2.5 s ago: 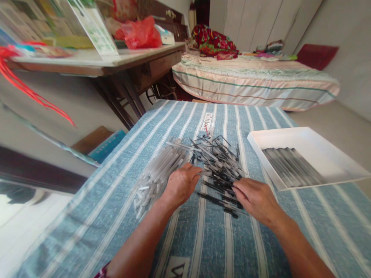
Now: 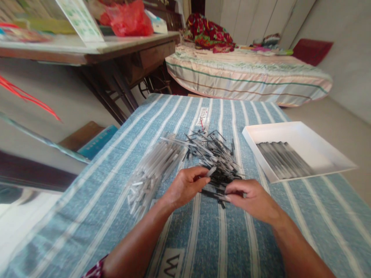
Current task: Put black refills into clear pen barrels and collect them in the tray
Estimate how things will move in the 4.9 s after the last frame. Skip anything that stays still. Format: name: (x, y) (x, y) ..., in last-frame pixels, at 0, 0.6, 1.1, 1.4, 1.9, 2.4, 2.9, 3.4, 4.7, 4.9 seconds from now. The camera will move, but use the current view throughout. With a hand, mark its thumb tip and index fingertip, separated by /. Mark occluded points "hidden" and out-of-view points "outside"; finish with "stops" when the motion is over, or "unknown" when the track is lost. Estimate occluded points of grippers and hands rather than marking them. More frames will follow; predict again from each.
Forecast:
clear pen barrel: (209, 173) (218, 186) (219, 187) (218, 188) (220, 192) (218, 194) (218, 198) (218, 200) (217, 197) (217, 196)
left hand: (210, 181)/(213, 182) (216, 191)/(217, 197) (216, 193)/(220, 196) (216, 196)/(218, 203) (218, 203)/(219, 209) (214, 204)/(214, 210) (215, 209)/(214, 214) (216, 211)/(214, 216) (216, 208)/(212, 211) (215, 207)/(211, 210)
right hand: (229, 196)/(228, 201) (236, 179)/(235, 177) (234, 182)/(233, 180) (232, 183)/(231, 180) (230, 188)/(229, 184) (228, 191)/(227, 191) (229, 196)/(229, 197) (226, 195)/(230, 204) (225, 190)/(231, 201) (226, 188)/(230, 199)

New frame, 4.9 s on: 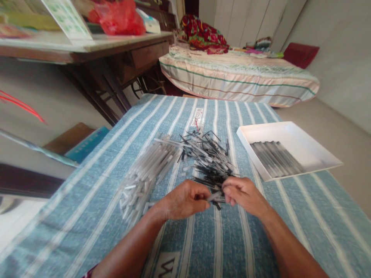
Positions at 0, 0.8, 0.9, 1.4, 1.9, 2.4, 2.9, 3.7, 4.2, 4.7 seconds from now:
clear pen barrel: (212, 197) (213, 187) (214, 186) (206, 180) (217, 180) (244, 182) (241, 181) (239, 182) (241, 184) (237, 170)
clear pen cap: hidden hidden hidden hidden hidden (187, 168) (201, 177) (215, 182) (219, 185) (220, 179)
left hand: (210, 209)/(206, 211) (209, 190)/(208, 197) (209, 189)/(208, 195) (212, 179)/(205, 187) (205, 175)/(204, 175) (185, 170)/(186, 167) (202, 179)/(200, 179) (213, 185)/(212, 186) (214, 188)/(212, 191) (219, 182)/(217, 186)
right hand: (221, 188)/(225, 199) (217, 180)/(225, 192) (218, 178)/(225, 190) (205, 198)/(209, 200) (212, 195)/(214, 195) (222, 183)/(222, 182) (228, 178)/(228, 182) (227, 179)/(227, 184) (226, 181)/(226, 186) (231, 172)/(225, 174)

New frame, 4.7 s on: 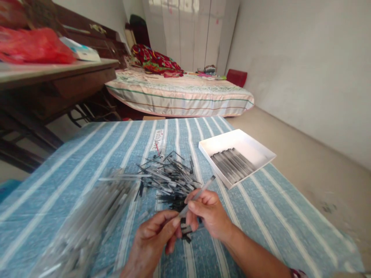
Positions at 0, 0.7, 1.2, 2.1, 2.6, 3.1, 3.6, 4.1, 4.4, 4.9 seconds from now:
clear pen barrel: (197, 196) (234, 157) (230, 163) hidden hidden hidden hidden hidden hidden hidden
clear pen barrel: hidden hidden hidden hidden hidden hidden hidden (143, 230) (136, 213) (138, 215)
left hand: (181, 218)/(182, 222) (144, 205)/(144, 201) (130, 204)/(134, 202) (153, 206)/(162, 199) (157, 189)/(165, 187) (154, 185)/(156, 185) (141, 225)/(142, 226) (136, 238)/(141, 242) (129, 230)/(133, 231) (132, 228)/(133, 230)
right hand: (190, 203)/(187, 205) (232, 163)/(239, 168) (225, 167)/(230, 174) (191, 207)/(194, 213) (190, 208)/(192, 214) (191, 207)/(192, 214) (184, 207)/(183, 211) (177, 214)/(178, 216) (176, 214)/(176, 214) (169, 209)/(172, 210)

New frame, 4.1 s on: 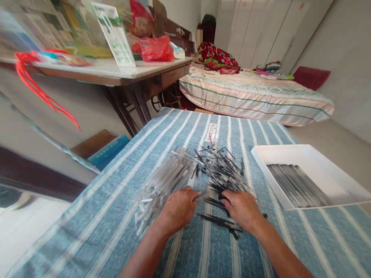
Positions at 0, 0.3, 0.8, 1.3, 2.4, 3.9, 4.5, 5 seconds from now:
clear pen barrel: (199, 198) (197, 183) (198, 185) (198, 186) (209, 190) (217, 192) (221, 196) (223, 201)
black pen refill: hidden hidden hidden hidden (233, 175) (223, 187) hidden hidden
left hand: (194, 201)/(196, 206) (191, 193)/(194, 195) (193, 193)/(194, 195) (192, 195)/(194, 196) (206, 201)/(207, 200) (216, 204)/(213, 202) (217, 208)/(216, 206) (218, 216)/(220, 216)
right hand: (224, 199)/(224, 202) (224, 199)/(223, 199) (219, 192)/(219, 194) (220, 192)/(219, 193) (226, 184)/(221, 187) (228, 190)/(228, 185) (235, 192)/(231, 187) (236, 196)/(233, 195)

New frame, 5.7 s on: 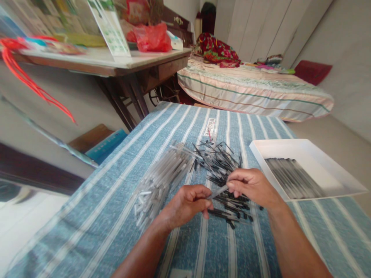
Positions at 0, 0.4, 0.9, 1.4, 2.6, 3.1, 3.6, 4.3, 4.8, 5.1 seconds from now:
clear pen barrel: (218, 192) (218, 191) (219, 191) (218, 189) (218, 191) (217, 188) (216, 188) (220, 188) (221, 188) (212, 177)
left hand: (214, 204)/(214, 206) (215, 204)/(214, 205) (214, 204)/(214, 205) (214, 203)/(212, 202) (213, 203)/(212, 202) (208, 201)/(210, 199) (206, 199)/(209, 198) (211, 204)/(213, 205) (208, 200)/(209, 204) (205, 191)/(203, 194)
right hand: (227, 184)/(229, 189) (225, 182)/(229, 189) (225, 181)/(234, 193) (226, 178)/(233, 190) (225, 177)/(236, 193) (224, 176)/(235, 191) (224, 178)/(233, 190) (230, 172)/(240, 188) (232, 171)/(242, 186) (231, 176)/(240, 187)

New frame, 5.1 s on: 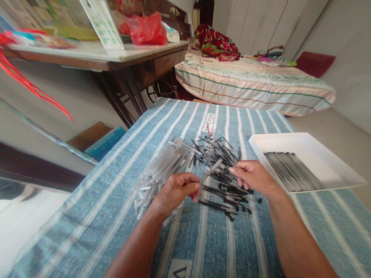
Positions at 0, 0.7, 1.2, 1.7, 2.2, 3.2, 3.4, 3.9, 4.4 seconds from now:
clear pen barrel: (210, 171) (207, 167) (213, 173) (216, 178) stops
left hand: (202, 186)/(201, 189) (201, 181)/(200, 183) (204, 187)/(202, 190) (205, 190)/(204, 193) (205, 191)/(204, 194) stops
right hand: (228, 170)/(238, 181) (221, 186)/(219, 189) (225, 171)/(223, 165) (231, 165)/(231, 167) (230, 167)/(231, 169) (227, 164)/(230, 174) (232, 161)/(230, 172) (229, 164)/(234, 179) (229, 164)/(234, 179)

